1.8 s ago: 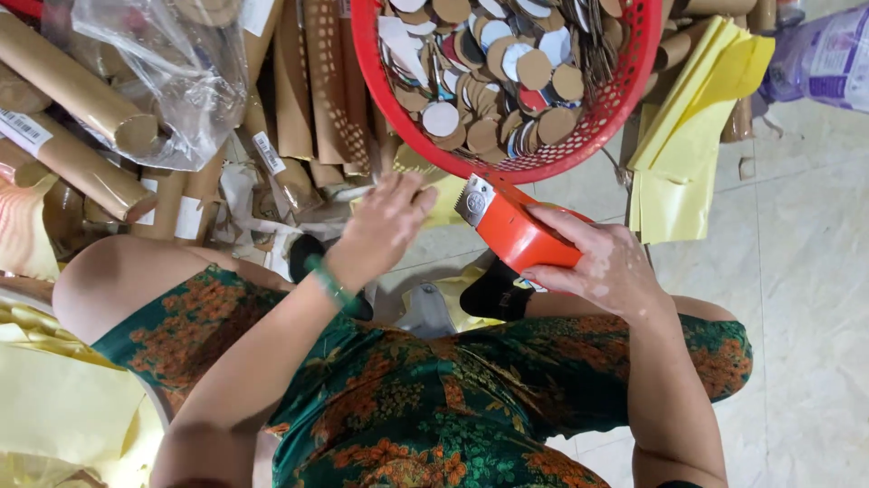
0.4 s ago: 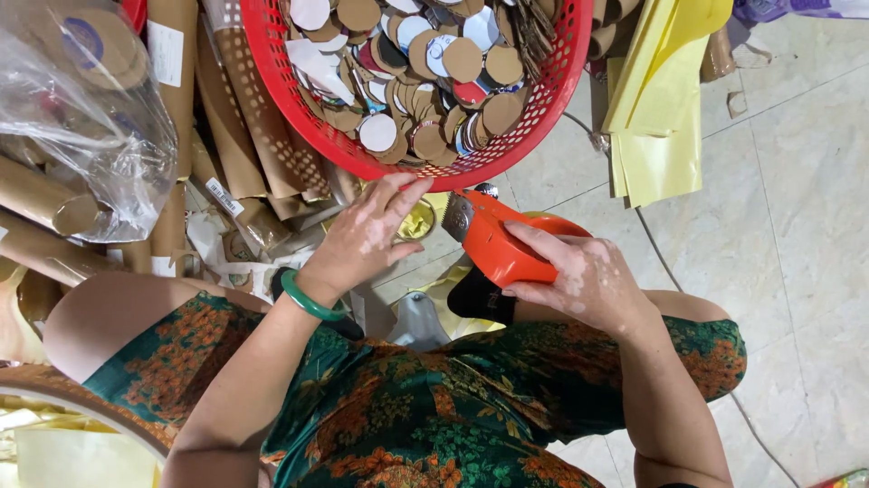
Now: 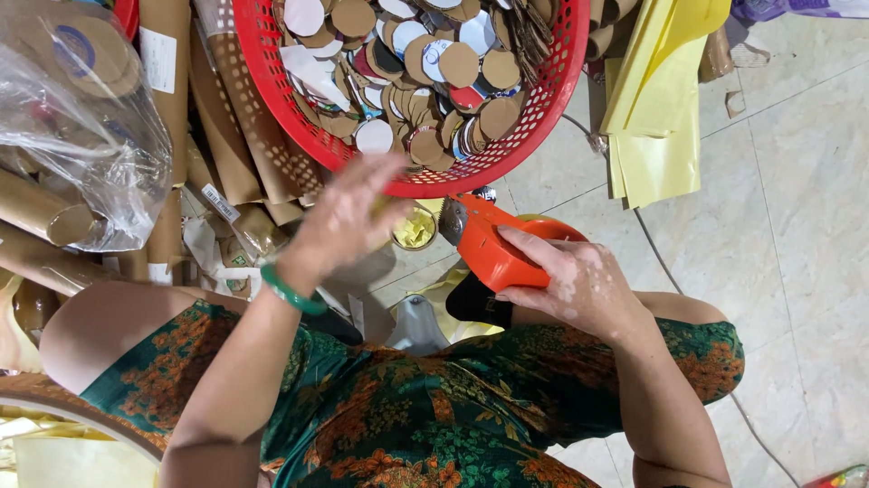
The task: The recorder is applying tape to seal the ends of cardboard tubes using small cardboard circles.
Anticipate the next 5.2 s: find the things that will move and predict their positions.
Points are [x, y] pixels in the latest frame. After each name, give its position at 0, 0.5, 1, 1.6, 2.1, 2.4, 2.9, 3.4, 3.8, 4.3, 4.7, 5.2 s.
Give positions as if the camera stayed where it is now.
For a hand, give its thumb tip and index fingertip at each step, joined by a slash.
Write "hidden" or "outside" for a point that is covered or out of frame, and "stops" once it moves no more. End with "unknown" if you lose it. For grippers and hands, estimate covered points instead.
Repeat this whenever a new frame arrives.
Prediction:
orange tape dispenser: [500, 244] [514, 241] [517, 243] [498, 283] [574, 290] [499, 236] [477, 249] [513, 239] [511, 253] [494, 252] [487, 240] [475, 258]
short cardboard tube: [413, 226] [413, 226] [413, 226] [413, 226] [413, 226] [413, 226] [397, 217] [405, 223] [399, 218] [396, 215] [396, 215] [404, 230]
white cardboard circle: [373, 137] [384, 133] [412, 221] [413, 220] [415, 218] [415, 218] [398, 209] [410, 217] [405, 209] [403, 212] [403, 212] [408, 227]
left hand: [409, 210]/[405, 157] [382, 138]/[384, 118] [411, 252]/[412, 189] [412, 219]/[429, 205] [329, 181]/[341, 176] [370, 185]/[370, 183] [439, 214]/[377, 170] [421, 242]/[415, 191] [404, 253]/[403, 176] [378, 184]/[392, 176] [319, 180]/[353, 182] [425, 217]/[421, 203]
right hand: [499, 298]/[506, 228] [513, 293]/[522, 224] [520, 289]/[531, 221] [531, 345]/[529, 256] [607, 337]/[584, 262] [522, 274]/[516, 220] [489, 301]/[478, 244] [526, 287]/[528, 231] [539, 299]/[530, 225] [554, 307]/[535, 228] [503, 275]/[497, 220] [491, 293]/[482, 239]

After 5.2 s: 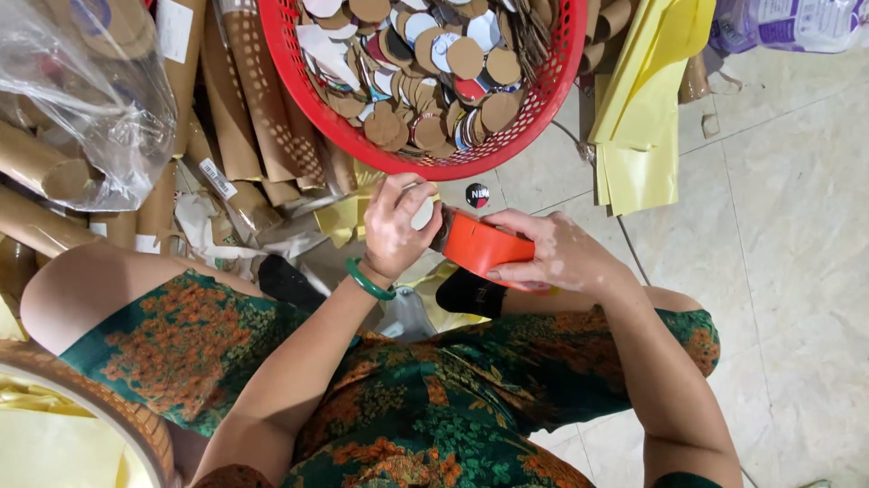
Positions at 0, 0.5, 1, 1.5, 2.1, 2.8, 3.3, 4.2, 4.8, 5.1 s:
orange tape dispenser: [482, 244] [493, 241] [533, 209] [485, 244] [556, 182] [540, 191] [542, 197] [539, 216] [534, 220] [533, 219]
short cardboard tube: [414, 214] [399, 229] [345, 229] [411, 257] [406, 212] [412, 218] stops
white cardboard circle: [420, 210] [400, 227] hidden hidden hidden hidden hidden hidden hidden hidden
left hand: [435, 203]/[432, 187] [425, 231]/[394, 201] [233, 156]/[239, 136] [382, 261]/[408, 224] [424, 241]/[365, 176] [422, 232]/[403, 184] [430, 257]/[403, 171] [394, 199]/[392, 191] [411, 199]/[408, 188] [413, 199]/[411, 188]
right hand: [497, 277]/[488, 226] [487, 284]/[487, 225] [540, 257]/[546, 200] [496, 270]/[482, 215] [565, 217]/[583, 159] [549, 231]/[563, 171] [552, 237]/[565, 177] [544, 255]/[561, 193] [542, 258]/[558, 198] [541, 262]/[557, 198]

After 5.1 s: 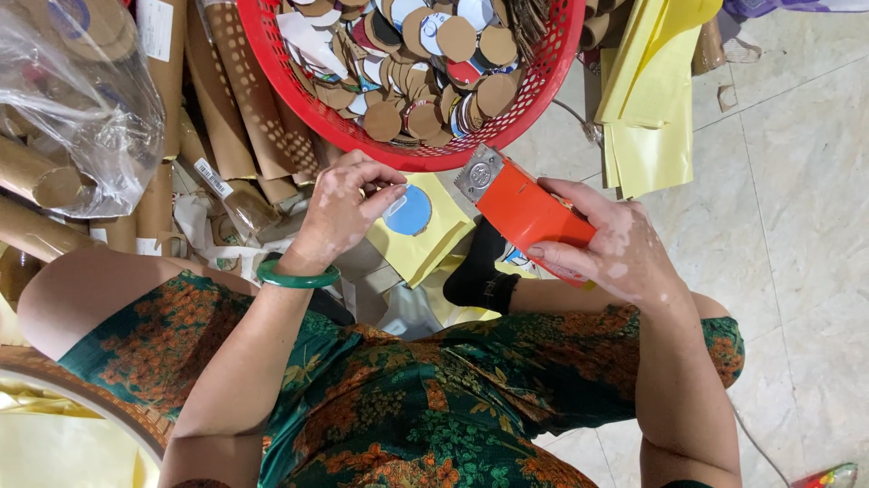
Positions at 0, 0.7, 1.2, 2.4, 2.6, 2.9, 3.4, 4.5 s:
orange tape dispenser: [524, 210] [520, 218] [516, 243] [551, 245] [589, 270] [527, 237] [475, 232] [506, 225]
short cardboard tube: [406, 216] [406, 216] [406, 216] [406, 216] [406, 216] [406, 216] [406, 216] [399, 231]
blue cardboard circle: [406, 210] [407, 213] [396, 212] [396, 212] [396, 212] [396, 212] [396, 212] [398, 228]
left hand: [401, 192]/[398, 180] [406, 194]/[405, 183] [396, 174]/[406, 156] [319, 185]/[327, 187] [299, 186]/[308, 185] [323, 183]/[329, 188] [362, 186]/[366, 169] [414, 260]/[396, 175]
right hand: [533, 255]/[549, 187] [535, 262]/[544, 192] [557, 294]/[543, 214] [586, 286]/[566, 216] [627, 317]/[604, 235] [563, 272]/[545, 274] [501, 265]/[480, 257] [537, 273]/[526, 221]

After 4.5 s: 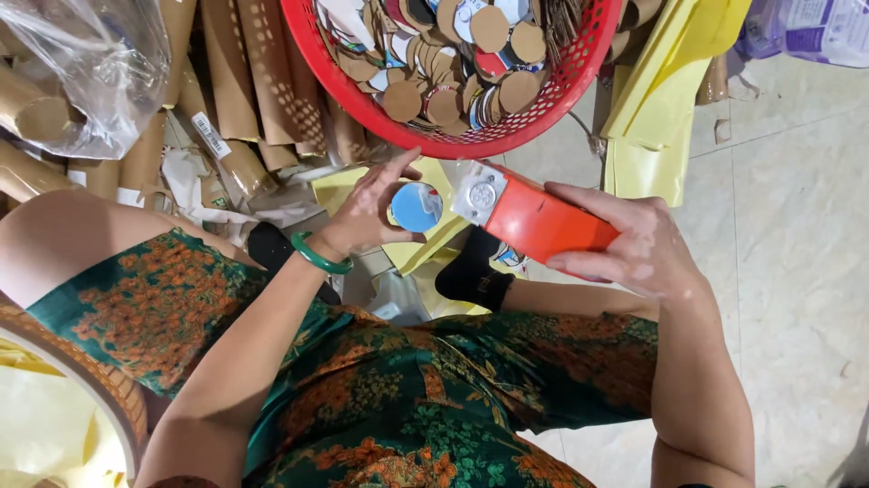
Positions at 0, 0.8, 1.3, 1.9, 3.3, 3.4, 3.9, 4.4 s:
orange tape dispenser: [532, 217] [512, 249] [585, 242] [480, 219] [527, 191] [527, 189] [536, 184] [539, 181]
short cardboard tube: [411, 210] [413, 199] [415, 192] [401, 195] [344, 185] [392, 245] [369, 133] outside
left hand: [421, 242]/[418, 151] [394, 162]/[428, 184] [318, 142]/[323, 139] [393, 178]/[398, 157] [259, 106]/[289, 92] [305, 130]/[352, 118] [405, 170]/[302, 65] [256, 38]/outside
right hand: [556, 270]/[555, 216] [543, 307]/[547, 215] [623, 286]/[610, 260] [487, 257]/[493, 198] [527, 235]/[541, 170] [528, 233]/[544, 167] [542, 229]/[553, 171] [547, 226]/[563, 163]

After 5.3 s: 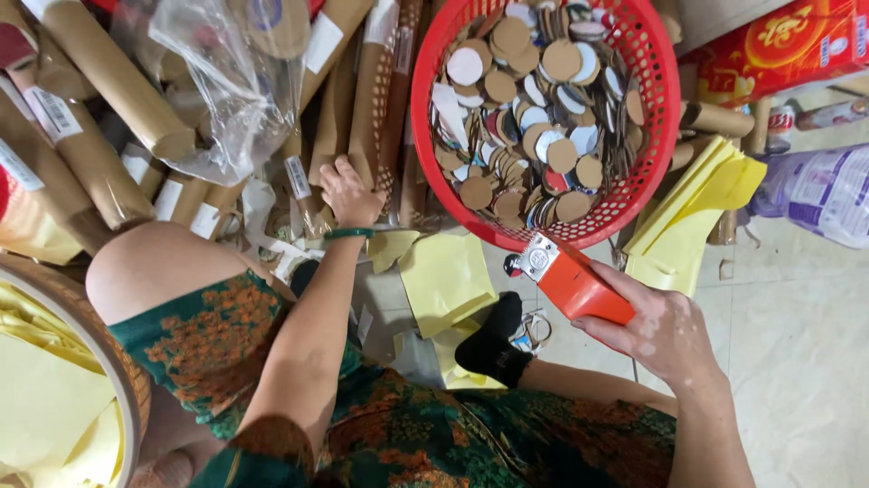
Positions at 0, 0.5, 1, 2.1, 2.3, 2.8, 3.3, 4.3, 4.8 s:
orange tape dispenser: [573, 282] [582, 282] [591, 286] [694, 282] [683, 270] [700, 286] [710, 328] outside [710, 462]
long cardboard tube: [368, 95] [282, 97] [458, 424] [551, 356] [528, 352] stops
white cardboard circle with blue lettering: hidden hidden hidden hidden hidden [555, 122] [592, 399] [581, 418] [581, 418]
left hand: [380, 195]/[340, 158] [230, 84]/[171, 52] [317, 291]/[298, 260] [531, 274]/[578, 267] [536, 184]/[564, 134] [549, 154]/[554, 103] [550, 460]/[638, 358] [558, 324]/[577, 319] [368, 281]/[390, 288]
right hand: [584, 327]/[597, 268] [594, 330]/[596, 302] [598, 331]/[618, 280] [679, 340]/[754, 280] [661, 322]/[737, 266] [681, 341]/[745, 288] [701, 388]/[767, 326] outside/[811, 467] outside/[731, 416]

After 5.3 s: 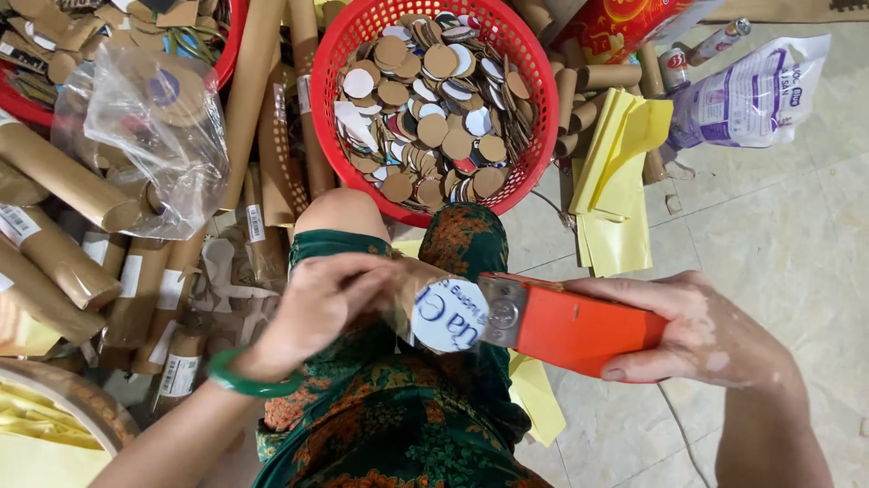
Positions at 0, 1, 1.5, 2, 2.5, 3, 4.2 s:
orange tape dispenser: [570, 328] [615, 271] [577, 298] [676, 373] [523, 321] [555, 288] [549, 229]
long cardboard tube: [421, 298] [418, 266] [417, 278] [417, 278] [408, 278] [401, 260] [424, 255]
white cardboard circle with blue lettering: [449, 314] [428, 267] [434, 276] [434, 276] [418, 269] [406, 247] [423, 199]
left hand: [385, 280]/[398, 266] [401, 334]/[463, 247] [450, 204]/[467, 201] [251, 175]/[264, 177] [423, 270]/[410, 204] [453, 245]/[405, 189] [447, 257]/[442, 159]
right hand: [613, 374]/[578, 284] [652, 343]/[648, 253] [629, 406]/[643, 252] [729, 448]/[699, 331] [544, 367]/[534, 286] [540, 357]/[566, 260] [552, 267]/[570, 206]

